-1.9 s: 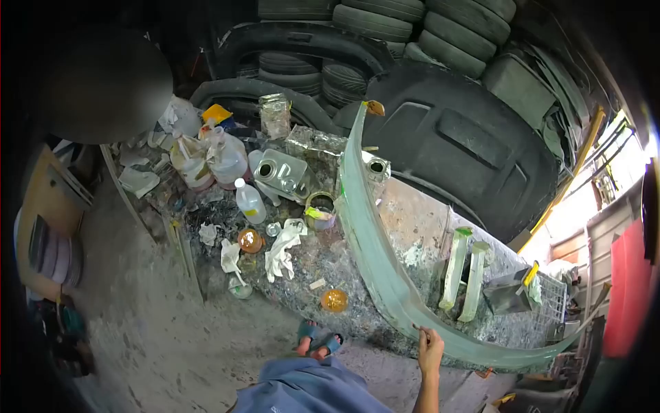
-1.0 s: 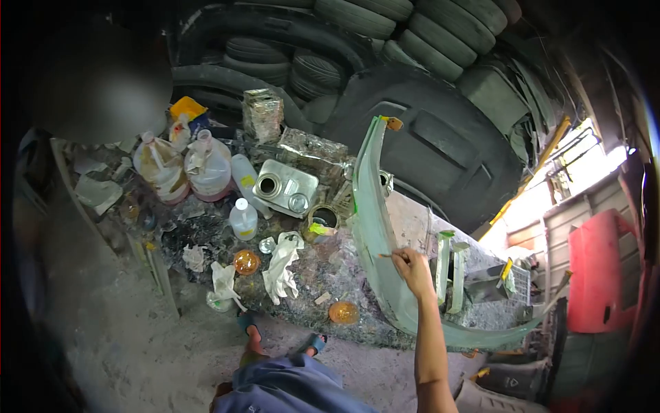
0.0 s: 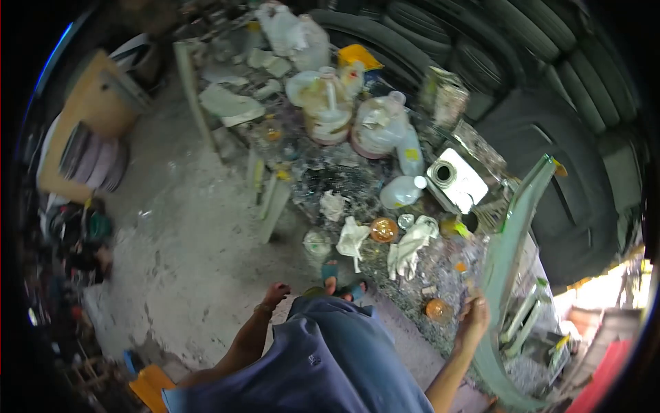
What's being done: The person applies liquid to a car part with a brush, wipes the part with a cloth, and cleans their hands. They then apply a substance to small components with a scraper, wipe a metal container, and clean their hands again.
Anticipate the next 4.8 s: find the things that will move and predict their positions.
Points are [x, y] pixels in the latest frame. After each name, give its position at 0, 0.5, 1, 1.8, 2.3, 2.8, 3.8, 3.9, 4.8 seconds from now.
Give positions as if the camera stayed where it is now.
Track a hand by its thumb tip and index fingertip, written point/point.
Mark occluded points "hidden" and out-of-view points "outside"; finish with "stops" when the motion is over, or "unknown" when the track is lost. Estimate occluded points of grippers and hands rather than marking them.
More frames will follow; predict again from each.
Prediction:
small wooden-handled brush with orange bristles: [467, 281] [384, 259] [351, 219] [280, 144] [280, 143] [366, 194] [354, 258] [353, 260] [363, 252]
left hand: [290, 286]/[290, 290] [263, 318]/[262, 312] [227, 254]/[229, 253] [213, 283]/[216, 284] [210, 234]/[214, 236] [256, 245]/[259, 248] [341, 250]/[342, 248] [343, 251]/[344, 250] [351, 237]/[346, 235]
right hand: [481, 299]/[476, 291] [406, 268]/[400, 263] [368, 234]/[366, 232] [283, 142]/[287, 143] [286, 141]/[289, 142] [378, 202]/[378, 203] [357, 271]/[358, 267] [356, 271]/[356, 268] [364, 267]/[366, 262]

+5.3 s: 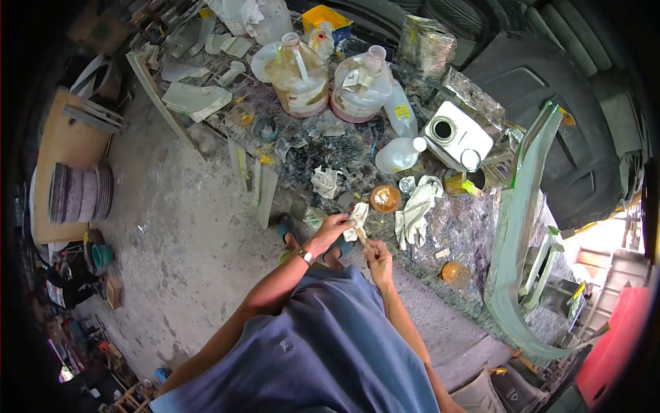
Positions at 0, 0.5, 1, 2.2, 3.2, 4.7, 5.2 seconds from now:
small wooden-handled brush with orange bristles: [362, 237] [363, 239] [361, 235] [346, 237] [248, 125] [325, 230] [316, 234]
small white wiping cloth: [357, 220] [355, 221] [353, 218] [332, 220] [249, 206] [303, 222] [304, 215]
left hand: [354, 222]/[356, 221] [354, 222]/[350, 224] [352, 213]/[350, 218] [330, 215]/[334, 210] [242, 212]/[251, 208] [302, 213]/[308, 207] [307, 213]/[301, 221]
right hand: [365, 249]/[365, 243] [368, 252]/[368, 244] [368, 248]/[369, 240] [351, 243]/[351, 239] [252, 122]/[255, 120] [335, 242]/[332, 236] [329, 246]/[329, 244]

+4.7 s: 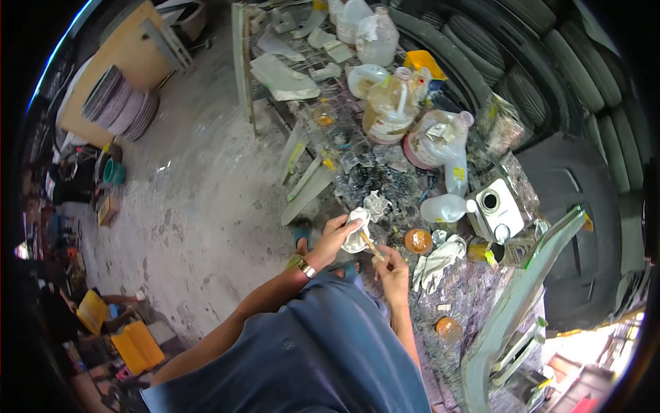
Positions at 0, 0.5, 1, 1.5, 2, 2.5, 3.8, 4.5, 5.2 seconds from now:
small wooden-handled brush with orange bristles: [371, 246] [363, 245] [369, 249] [442, 298] [408, 242] [322, 97] [346, 136] stops
small white wiping cloth: [356, 230] [353, 225] [361, 230] [386, 251] [389, 244] stops
left hand: [360, 223]/[364, 220] [357, 225]/[349, 229] [362, 227]/[358, 227] [387, 247]/[389, 238] [338, 240]/[343, 231] [218, 263]/[221, 264] [226, 201]/[229, 205] [196, 223]/[205, 221] [289, 161]/[294, 163]
right hand: [377, 259]/[376, 253] [370, 260]/[369, 259] [377, 267]/[376, 266] [440, 317]/[440, 309] [413, 263]/[412, 264] [327, 83]/[331, 84] [315, 199]/[316, 192] [309, 297]/[309, 298] [285, 278]/[284, 279]

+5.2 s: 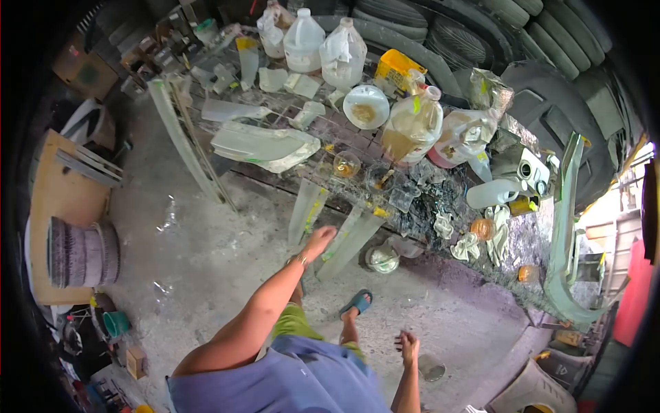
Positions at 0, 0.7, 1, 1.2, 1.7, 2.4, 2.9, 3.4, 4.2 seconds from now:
long grey-green fiberglass part with yellowish end: [351, 242] [355, 234] [358, 250] [331, 246] [274, 208] [270, 194] [272, 194] [262, 190] [288, 197]
left hand: [335, 231]/[335, 229] [344, 226]/[343, 229] [320, 249]/[321, 250] [280, 250]/[285, 249] [234, 209]/[239, 212] [240, 183]/[245, 185] [244, 180]/[251, 181] [234, 174]/[241, 176] [266, 188]/[269, 187]
right hand: [403, 333]/[399, 334] [408, 349]/[406, 347] [408, 331]/[408, 330] [400, 326]/[401, 326] [354, 291]/[354, 289] [356, 285]/[357, 284] [353, 285]/[353, 285] [350, 282]/[350, 282] [305, 221]/[303, 206]

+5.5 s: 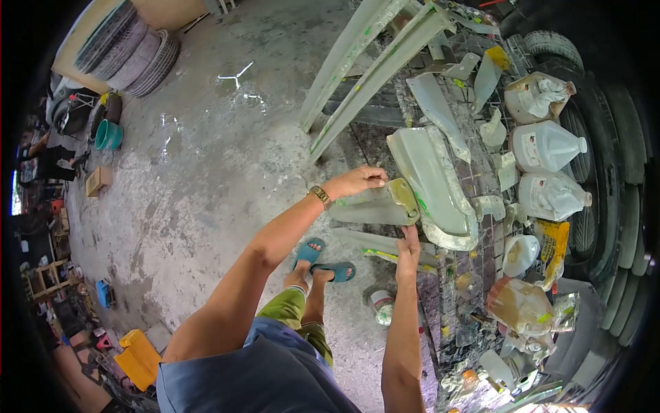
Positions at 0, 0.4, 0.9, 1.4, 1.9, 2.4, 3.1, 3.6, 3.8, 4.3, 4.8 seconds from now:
long grey-green fiberglass part with yellowish end: [375, 208] [374, 202] [376, 202] [372, 204] [379, 210] [388, 216] [366, 212] [368, 194] [366, 194] [363, 195] [351, 210]
left hand: [385, 184]/[384, 186] [382, 176]/[381, 180] [383, 181]/[385, 182] [383, 182]/[384, 183] [390, 187]/[384, 189] [411, 195]/[412, 193] [432, 192]/[437, 194] [436, 188]/[439, 190] [436, 189]/[438, 190] [430, 190]/[432, 191] [272, 283]/[267, 288]
right hand: [398, 242]/[409, 221] [392, 236]/[404, 216] [397, 233]/[411, 214] [399, 235]/[411, 214] [397, 243]/[409, 224] [407, 247]/[417, 233] [379, 287]/[386, 276] [384, 313]/[388, 304] [377, 314]/[380, 306] [375, 319]/[377, 312] [359, 342]/[361, 337]

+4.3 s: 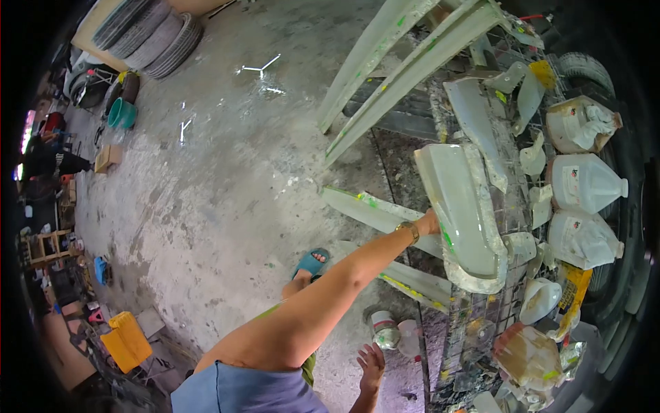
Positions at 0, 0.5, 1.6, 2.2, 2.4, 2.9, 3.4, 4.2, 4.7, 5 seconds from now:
long grey-green fiberglass part with yellowish end: [377, 215] [361, 230] stops
left hand: [456, 218]/[457, 220] [266, 294]/[261, 297] [232, 317]/[233, 322] [246, 275]/[272, 251] [188, 329]/[246, 304] outside [106, 402]/[93, 340] unknown
right hand: [371, 354]/[374, 345] [349, 371]/[353, 366] [288, 342]/[290, 324] [180, 336]/[184, 299] [169, 342]/[172, 291] [246, 387]/[211, 320] outside/[212, 388] outside outside outside

